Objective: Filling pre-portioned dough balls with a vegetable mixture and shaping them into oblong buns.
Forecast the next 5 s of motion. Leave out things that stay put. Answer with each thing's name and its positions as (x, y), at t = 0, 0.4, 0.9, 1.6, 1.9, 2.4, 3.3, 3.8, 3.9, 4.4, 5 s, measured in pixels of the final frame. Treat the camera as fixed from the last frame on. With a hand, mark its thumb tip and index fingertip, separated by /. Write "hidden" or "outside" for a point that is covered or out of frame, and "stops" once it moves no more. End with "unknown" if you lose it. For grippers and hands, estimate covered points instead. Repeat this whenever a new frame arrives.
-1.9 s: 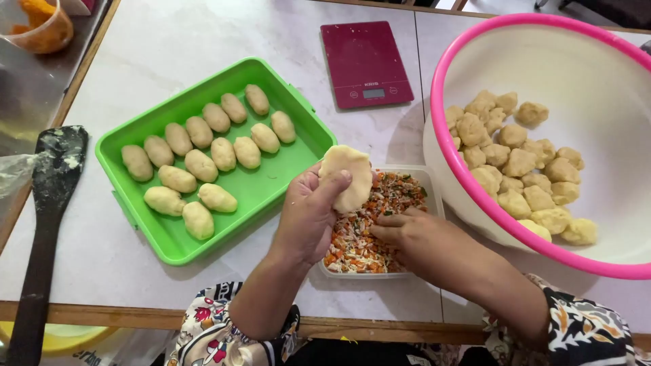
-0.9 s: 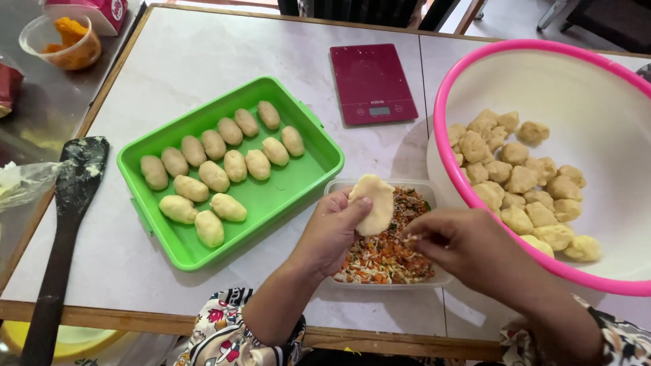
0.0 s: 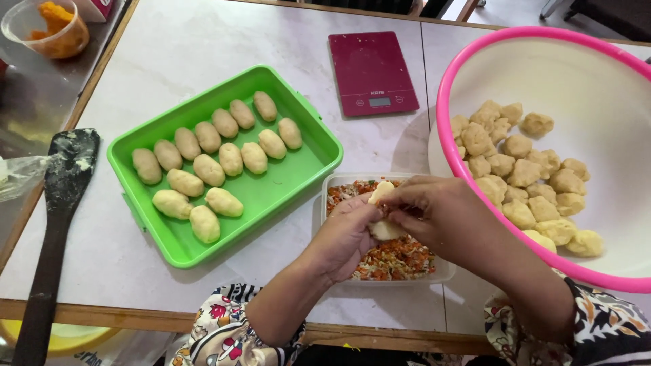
pale dough piece: (384, 213) (383, 213) (387, 208) (379, 207) (386, 201) (383, 201) (391, 205) (395, 204) (396, 203) (420, 204) (426, 208)
left hand: (384, 215)/(389, 209) (379, 215)/(388, 205) (387, 210)/(400, 192) (377, 203)/(388, 179) (390, 222)/(394, 183) (384, 195)/(398, 178) (379, 232)/(391, 178) (385, 197)/(398, 172) (392, 207)/(399, 171) (347, 173)/(363, 154) (332, 169)/(339, 151)
right hand: (388, 219)/(377, 204) (392, 209)/(391, 207) (391, 212)/(406, 178) (387, 227)/(379, 192) (395, 209)/(399, 189) (392, 213)/(393, 201) (414, 209)/(408, 194) (394, 226)/(394, 187) (385, 224)/(399, 169) (450, 166)/(419, 189) (440, 186)/(418, 181)

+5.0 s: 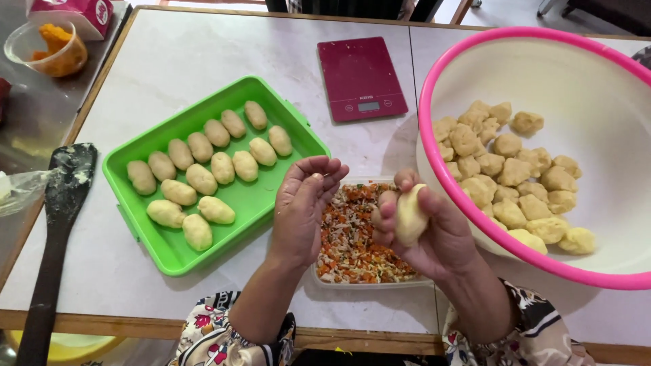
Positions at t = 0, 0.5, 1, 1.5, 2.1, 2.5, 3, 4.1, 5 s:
pale dough piece: (411, 215) (402, 204) (417, 209) (417, 212) (394, 210) (408, 215) (407, 209) (399, 229) (388, 212)
right hand: (424, 192)/(402, 188) (434, 177)/(396, 174) (400, 220)/(400, 201) (427, 188)/(403, 181) (413, 186)/(380, 167) (411, 194)/(403, 197) (425, 179)/(389, 172) (408, 197)/(392, 219) (407, 196)/(379, 165)

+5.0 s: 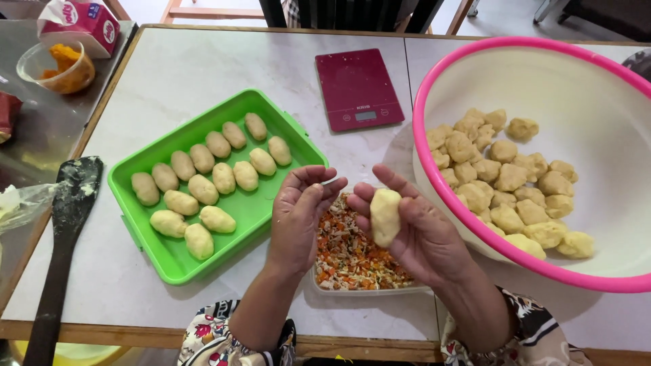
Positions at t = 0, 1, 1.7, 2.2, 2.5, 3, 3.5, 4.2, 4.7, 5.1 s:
pale dough piece: (384, 217) (386, 213) (396, 200) (424, 230) (413, 214) (416, 219) (419, 223) (416, 231) (392, 219) (388, 214)
left hand: (319, 187)/(323, 169) (371, 215)/(373, 192) (334, 196)/(333, 173) (329, 189)/(333, 175) (325, 188)/(328, 176) (323, 186)/(326, 174) (319, 184)/(323, 174) stops
right hand: (403, 201)/(376, 172) (377, 218)/(366, 187) (419, 191)/(388, 161) (447, 189)/(423, 219) (434, 198)/(393, 186) (430, 190)/(400, 207) (410, 208)/(404, 203) (436, 193)/(407, 227) (415, 193)/(376, 186) (411, 191)/(380, 186)

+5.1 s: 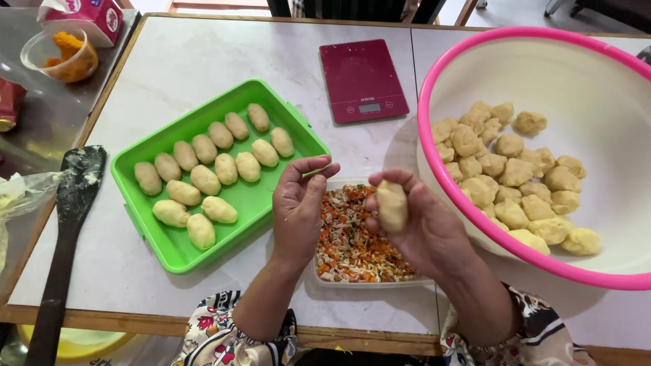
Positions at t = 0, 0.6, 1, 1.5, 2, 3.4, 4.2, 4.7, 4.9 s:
pale dough piece: (392, 206) (394, 200) (411, 243) (385, 224) (248, 193) (239, 200) stops
pale dough piece: (517, 172) (517, 172) (517, 172) (517, 172) (517, 172) (518, 178) (356, 208) (343, 229) (347, 225)
left hand: (320, 174)/(324, 164) (318, 174)/(322, 164) (317, 177)/(321, 167) (318, 183)/(324, 179) (320, 288)/(313, 278) (268, 159)/(238, 144) (352, 207)/(358, 195) (340, 214)/(353, 207) (350, 215)/(354, 203)
right hand: (416, 183)/(384, 178) (427, 189)/(385, 165) (410, 205)/(396, 230) (387, 195)/(368, 206) (225, 208)/(218, 187) (534, 178)/(504, 145) (402, 235)/(401, 188) (374, 234)/(358, 208) (374, 238)/(378, 238)

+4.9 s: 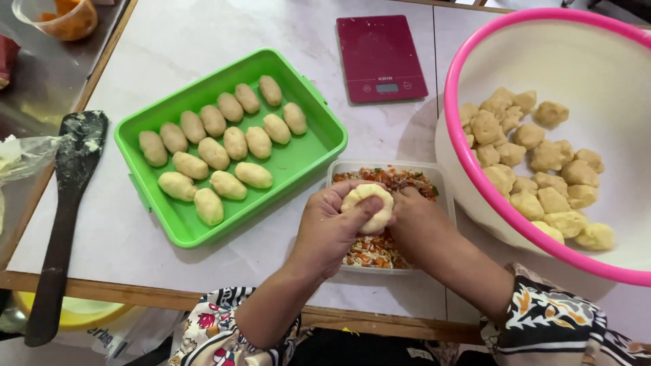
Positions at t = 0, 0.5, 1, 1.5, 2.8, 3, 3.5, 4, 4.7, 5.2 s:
pale dough piece: (368, 207) (400, 217) (451, 227) (387, 248) (410, 233) (425, 210) (365, 169) (355, 171) (356, 175) (366, 186)
clear plastic tub of vegetable filling: (389, 217) (389, 217) (389, 217) (389, 217) (389, 217) (389, 217) (389, 217) (392, 232) (383, 217) (384, 216)
left hand: (382, 196)/(384, 185) (386, 209)/(390, 195) (339, 237)/(351, 183) (330, 191)/(410, 164) (344, 237)/(413, 135) (369, 191)/(422, 200) (357, 156)/(377, 153) (366, 170)/(373, 158) (370, 161)/(378, 164) (381, 186)/(386, 176)
right hand: (394, 223)/(398, 223) (436, 214)/(424, 186) (487, 177)/(446, 225) (435, 331)/(412, 185) (407, 244)/(414, 202) (432, 222)/(441, 208) (401, 235)/(390, 216) (414, 237)/(395, 222) (394, 209)/(390, 200) (408, 219)/(398, 207)

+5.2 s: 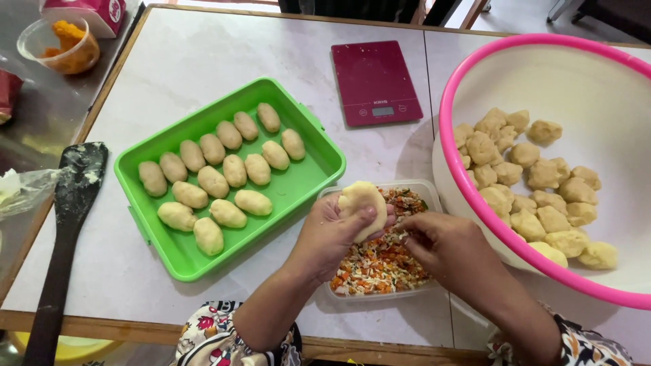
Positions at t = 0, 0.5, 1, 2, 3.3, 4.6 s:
pale dough piece: (362, 210) (365, 209) (367, 211) (363, 202) (371, 214) (376, 226)
pinch of chopped vegetable filling: hidden hidden (370, 213) (365, 200) (376, 213) hidden
left hand: (377, 211)/(382, 200) (371, 199)/(383, 196) (356, 200)/(377, 203) (354, 197)/(377, 187) (367, 202)/(378, 199) (384, 220)/(395, 208)
right hand: (406, 243)/(395, 231) (408, 251)/(398, 243) (373, 210)/(368, 199) (406, 229)/(403, 226) (395, 215)/(389, 203) (386, 218)/(382, 204)

